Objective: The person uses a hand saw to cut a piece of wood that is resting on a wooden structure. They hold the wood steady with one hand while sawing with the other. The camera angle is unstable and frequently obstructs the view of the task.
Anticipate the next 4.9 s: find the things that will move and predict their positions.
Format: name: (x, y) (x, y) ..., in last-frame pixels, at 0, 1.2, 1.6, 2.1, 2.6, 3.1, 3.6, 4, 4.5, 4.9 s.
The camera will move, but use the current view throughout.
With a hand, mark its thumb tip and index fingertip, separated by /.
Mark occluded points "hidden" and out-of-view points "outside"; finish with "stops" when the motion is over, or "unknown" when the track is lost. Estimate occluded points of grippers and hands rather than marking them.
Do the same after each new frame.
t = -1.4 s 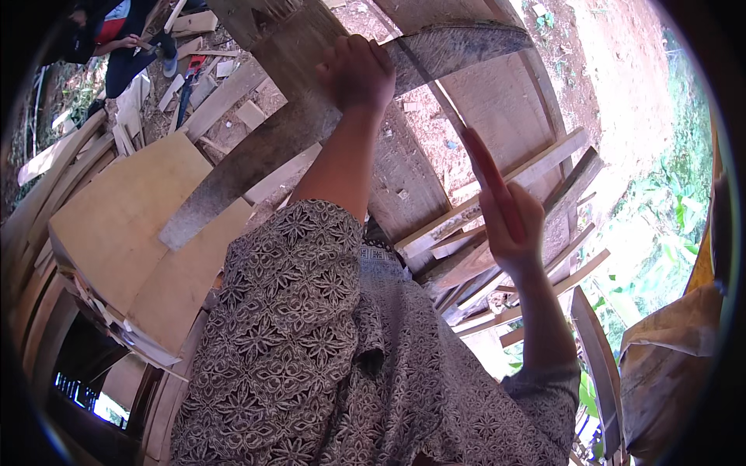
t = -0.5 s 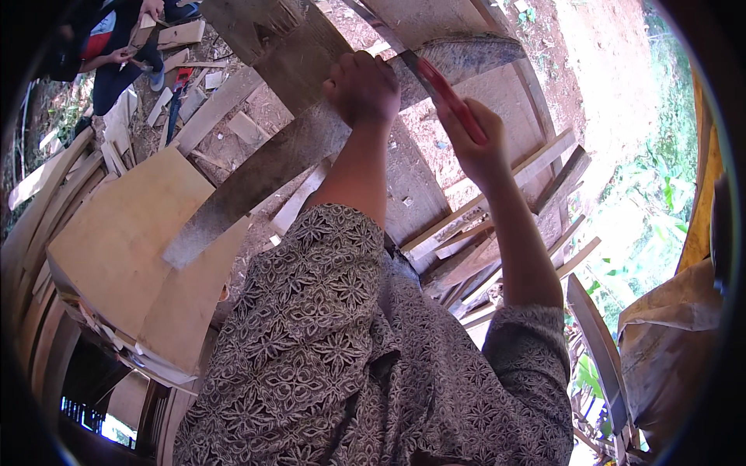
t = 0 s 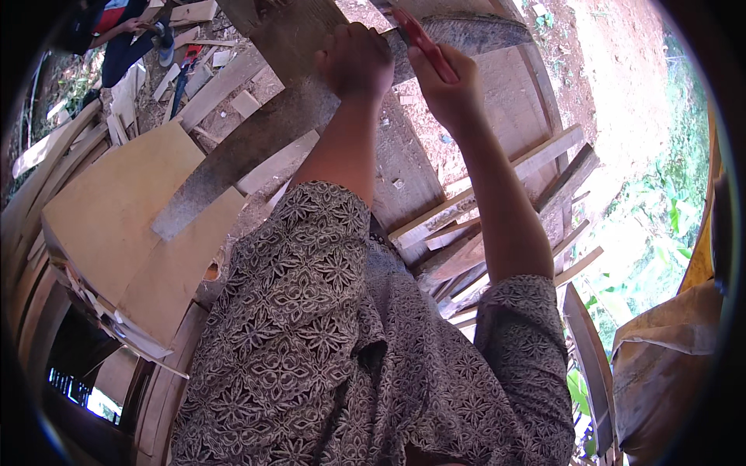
hand saw with red handle: (390, 14) (404, 35) (484, 183) (460, 135) (409, 54) (395, 21) (443, 105) (476, 159) (391, 30) (401, 38)
left hand: (373, 38)/(358, 40) (361, 34)/(346, 38) (350, 32)/(337, 36) (348, 32)/(336, 35) (353, 34)/(340, 38) (361, 33)/(346, 35) (357, 34)/(341, 36) stops
right hand: (412, 57)/(420, 68) (428, 97)/(439, 113) (513, 275)/(521, 287) (481, 215)/(491, 227) (436, 125)/(444, 134) (421, 84)/(432, 101) (471, 184)/(483, 198) (503, 249)/(506, 253) (421, 90)/(434, 93) (417, 95)/(414, 78)

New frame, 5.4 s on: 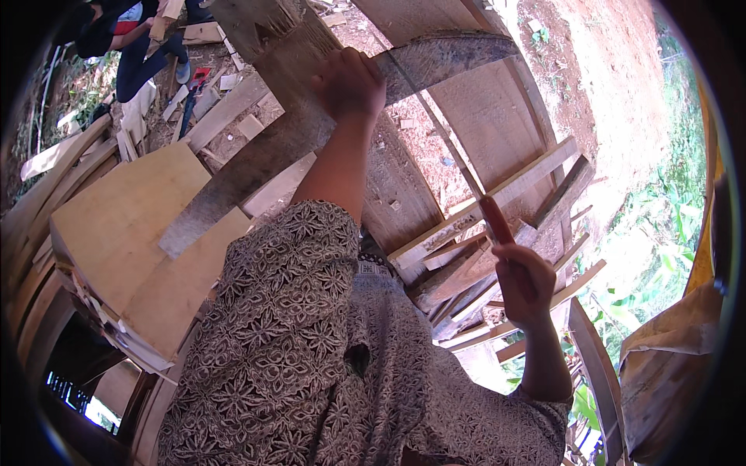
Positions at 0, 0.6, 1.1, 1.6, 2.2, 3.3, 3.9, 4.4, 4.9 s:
hand saw with red handle: (465, 170) (470, 161) (484, 226) (440, 138) (419, 91) (460, 129) (464, 157) (447, 110) (497, 199)
long weathered gray wooden plank: (317, 119) (316, 117) (329, 139) (329, 138) (333, 138) (316, 153) (331, 137) (338, 139) (330, 141)
left hand: (365, 58)/(351, 60) (366, 55)/(352, 58) (381, 78)/(369, 80) (380, 80)/(368, 80) (386, 83)/(371, 79) (287, 198)/(260, 161) (392, 88)/(369, 86) (396, 96)/(375, 93) (383, 82)/(365, 87)
right hand: (500, 251)/(490, 235) (501, 240)/(491, 226) (507, 323)/(498, 307) (468, 213)/(457, 194) (435, 149)/(428, 132) (501, 207)/(502, 182) (483, 236)/(476, 216) (474, 181)/(463, 163) (523, 278)/(515, 263)

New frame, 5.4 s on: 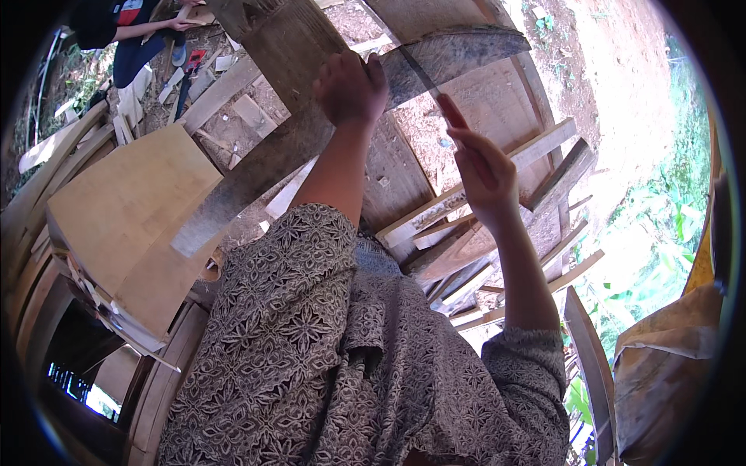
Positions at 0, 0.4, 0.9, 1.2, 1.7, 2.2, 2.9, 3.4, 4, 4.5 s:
hand saw with red handle: (430, 85) (438, 119) (448, 115) (498, 187) (435, 85) (416, 48) (415, 51) (418, 52) (432, 74) (494, 172)
left hand: (373, 58)/(353, 63) (380, 55)/(360, 61) (375, 52)/(356, 58) (373, 52)/(356, 59) (377, 52)/(358, 58) (383, 57)/(363, 59) (379, 59)/(360, 61) (386, 63)/(366, 65) (387, 57)/(368, 62) (373, 55)/(355, 61)
right hand: (463, 157)/(453, 134) (480, 195)/(462, 174) (477, 194)/(468, 172) (529, 293)/(519, 268) (469, 161)/(460, 136) (444, 104)/(435, 79) (439, 114)/(428, 92) (451, 114)/(441, 93) (467, 151)/(453, 123) (530, 276)/(523, 259)

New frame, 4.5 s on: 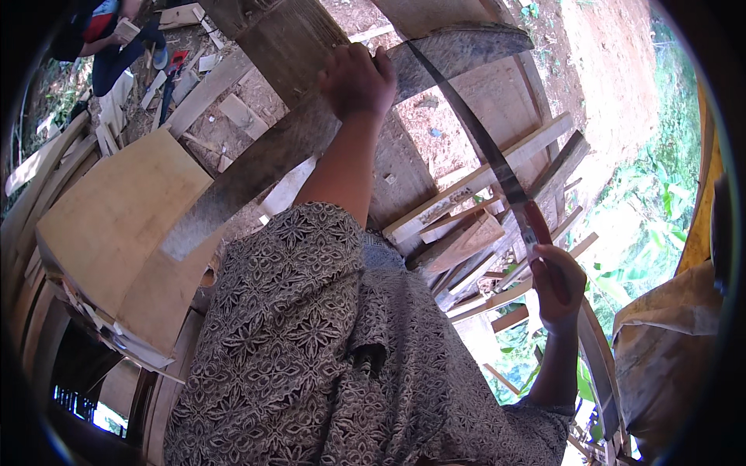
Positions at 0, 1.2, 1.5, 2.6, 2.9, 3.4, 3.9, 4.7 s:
hand saw with red handle: (504, 171) (501, 177) (406, 19) (452, 98) (453, 94) (428, 46) (433, 58) (453, 95)
right hand: (539, 268)/(533, 253) (535, 260)/(525, 246) (435, 74)/(422, 53) (490, 167)/(478, 146) (487, 171)/(477, 149) (458, 118)/(449, 96) (470, 125)/(459, 101) (490, 176)/(482, 156)

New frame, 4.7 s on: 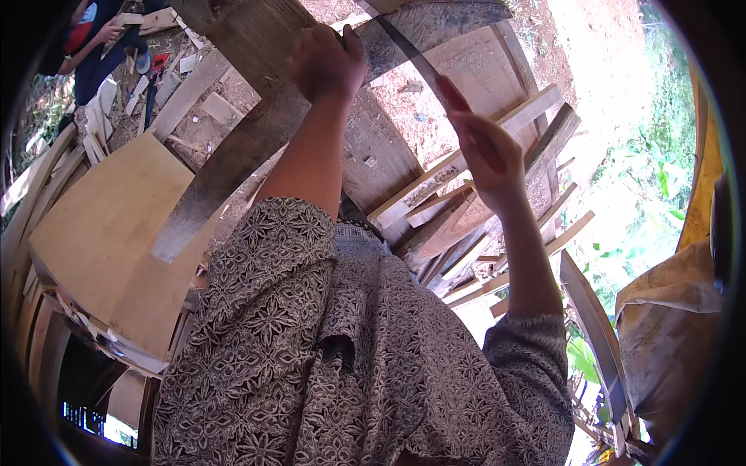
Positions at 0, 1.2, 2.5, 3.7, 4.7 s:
hand saw with red handle: (425, 68) (435, 77) (403, 43) (494, 270) (495, 271)
long weathered gray wooden plank: (291, 99) (291, 101) (290, 108) (294, 100) (259, 102)
left hand: (346, 29)/(326, 35) (340, 27)/(328, 33) (345, 38)/(329, 43) (292, 84)/(267, 40) (230, 146)/(214, 129)
right hand: (473, 149)/(462, 128) (475, 152)/(464, 131) (439, 114)/(447, 96) (445, 339)/(444, 330) (463, 318)/(452, 317)

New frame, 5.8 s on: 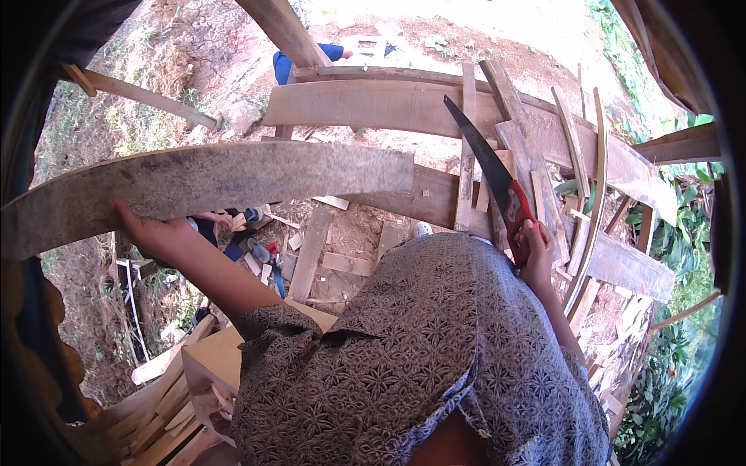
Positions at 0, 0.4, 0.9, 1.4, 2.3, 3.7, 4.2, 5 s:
hand saw with red handle: (495, 172) (507, 163) (525, 182) (519, 176) (523, 153) (394, 130) (387, 139) (421, 147)
long weathered gray wooden plank: (175, 184) (282, 112) (354, 111) (362, 130) (370, 123) (379, 94) (379, 95) (377, 101)
left hand: (122, 200)/(122, 190) (249, 146)/(252, 139) (328, 134)/(341, 129) (368, 126)/(381, 131) (363, 206)/(330, 192) (373, 154)/(342, 149) (354, 151)/(338, 156) (355, 150)/(342, 156)
right hand: (531, 221)/(523, 233) (537, 211)/(533, 227) (560, 236)/(553, 247) (560, 223)/(551, 240) (573, 203)/(571, 221) (434, 143)/(447, 149) (422, 153)/(434, 156) (455, 162)/(468, 163)

